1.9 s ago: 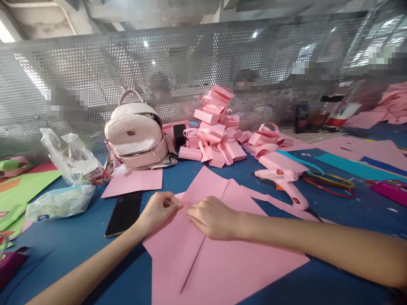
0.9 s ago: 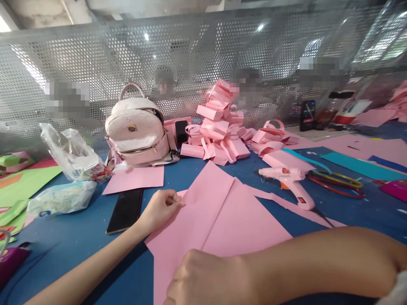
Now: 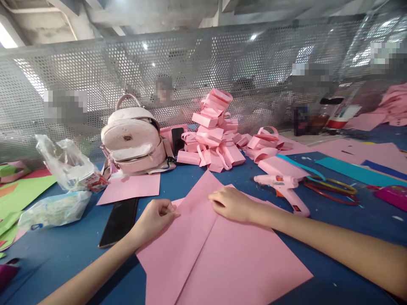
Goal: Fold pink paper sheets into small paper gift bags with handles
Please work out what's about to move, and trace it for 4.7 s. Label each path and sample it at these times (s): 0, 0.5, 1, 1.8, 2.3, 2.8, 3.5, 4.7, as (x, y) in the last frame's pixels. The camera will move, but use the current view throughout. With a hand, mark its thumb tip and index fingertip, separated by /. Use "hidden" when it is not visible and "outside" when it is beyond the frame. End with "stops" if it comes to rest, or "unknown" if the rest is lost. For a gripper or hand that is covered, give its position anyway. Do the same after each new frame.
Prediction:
folded pink paper sheet: (186, 233) (188, 240) (188, 246) (151, 235) (199, 204) (205, 213) (204, 220) (205, 234)
left hand: (182, 212)/(169, 218) (186, 217)/(171, 222) (188, 222)/(169, 228) (141, 222)/(129, 235) (188, 198)/(176, 210) (189, 204)/(187, 219) (193, 222)/(199, 218) (189, 210)/(178, 231)
right hand: (216, 202)/(220, 210) (217, 197)/(217, 191) unknown

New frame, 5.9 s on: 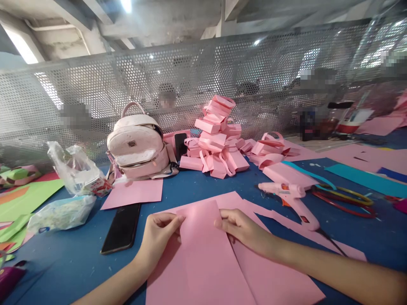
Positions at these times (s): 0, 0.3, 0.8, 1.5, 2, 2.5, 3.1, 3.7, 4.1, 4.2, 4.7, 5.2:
folded pink paper sheet: (210, 261) (210, 263) (213, 262) (215, 263) (210, 259) (205, 246) (196, 238) (184, 233) (174, 226) (176, 229) (181, 220) (224, 292)
left hand: (185, 214)/(178, 236) (185, 216)/(178, 238) (190, 218)/(183, 241) (193, 220)/(187, 243) (185, 207)/(181, 224) (176, 192)/(177, 203) (162, 185)/(162, 189) (141, 180)/(140, 184) (132, 178)/(127, 187) (130, 177)/(126, 186) (117, 178)/(117, 179) (173, 271)/(171, 208)
right hand: (211, 223)/(223, 234) (213, 213)/(234, 226) (213, 207)/(229, 226) (214, 200)/(217, 221) (211, 213)/(231, 227) (211, 225)/(237, 232) (209, 233)/(238, 233) (212, 244)/(236, 238) (215, 254)/(236, 263) (215, 254)/(235, 271) (237, 248)/(247, 267) (266, 238)/(248, 233)

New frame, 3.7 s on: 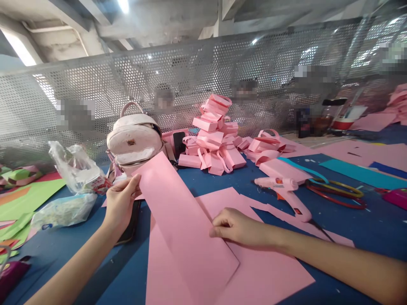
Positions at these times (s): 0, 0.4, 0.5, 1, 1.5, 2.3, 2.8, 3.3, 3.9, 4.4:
folded pink paper sheet: (182, 225) (173, 218) (174, 221) (178, 211) (220, 277) (213, 285) (210, 257) (217, 248) (212, 237) (213, 231)
left hand: (141, 176)/(140, 180) (132, 174)/(127, 182) (130, 173)/(126, 182) (118, 172)/(118, 174) (171, 260)/(169, 201) outside/(200, 256) (172, 275)/(186, 273) (164, 245)/(177, 236) (186, 257)/(196, 255) (185, 253)/(196, 242)
right hand: (209, 235)/(232, 228) (212, 244)/(231, 251) (212, 244)/(230, 258) (231, 236)/(241, 253) (259, 227)/(243, 224) outside/(230, 255) (255, 274)/(235, 268) (258, 238)/(256, 241) (248, 222)/(257, 234) (245, 215)/(254, 228)

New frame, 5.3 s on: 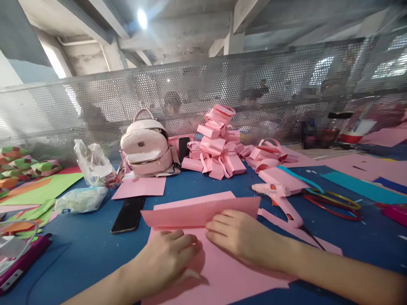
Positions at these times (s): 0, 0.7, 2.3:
left hand: (204, 280)/(201, 251) (183, 263)/(196, 228) (173, 248)/(182, 243)
right hand: (218, 235)/(212, 239) (228, 253)/(209, 220) (235, 241)/(234, 249)

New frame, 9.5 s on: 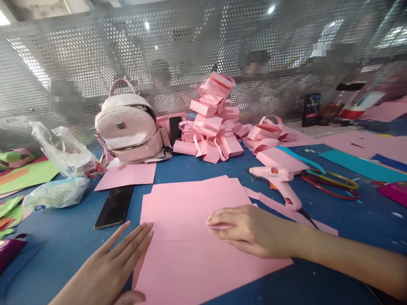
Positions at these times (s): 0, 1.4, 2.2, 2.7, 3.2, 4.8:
folded pink paper sheet: (198, 227) (205, 217) (205, 219) (204, 216) (165, 266) (192, 214)
left hand: (145, 293)/(159, 237) (248, 283)/(240, 239) (256, 254)/(281, 241) (189, 238)/(202, 220) (144, 213)/(145, 236) (164, 243)/(179, 228)
right hand: (227, 238)/(212, 237) (243, 199)/(225, 203) (245, 198)/(227, 203) (242, 201)/(226, 207) (229, 201)/(213, 191) (221, 226)/(208, 229)

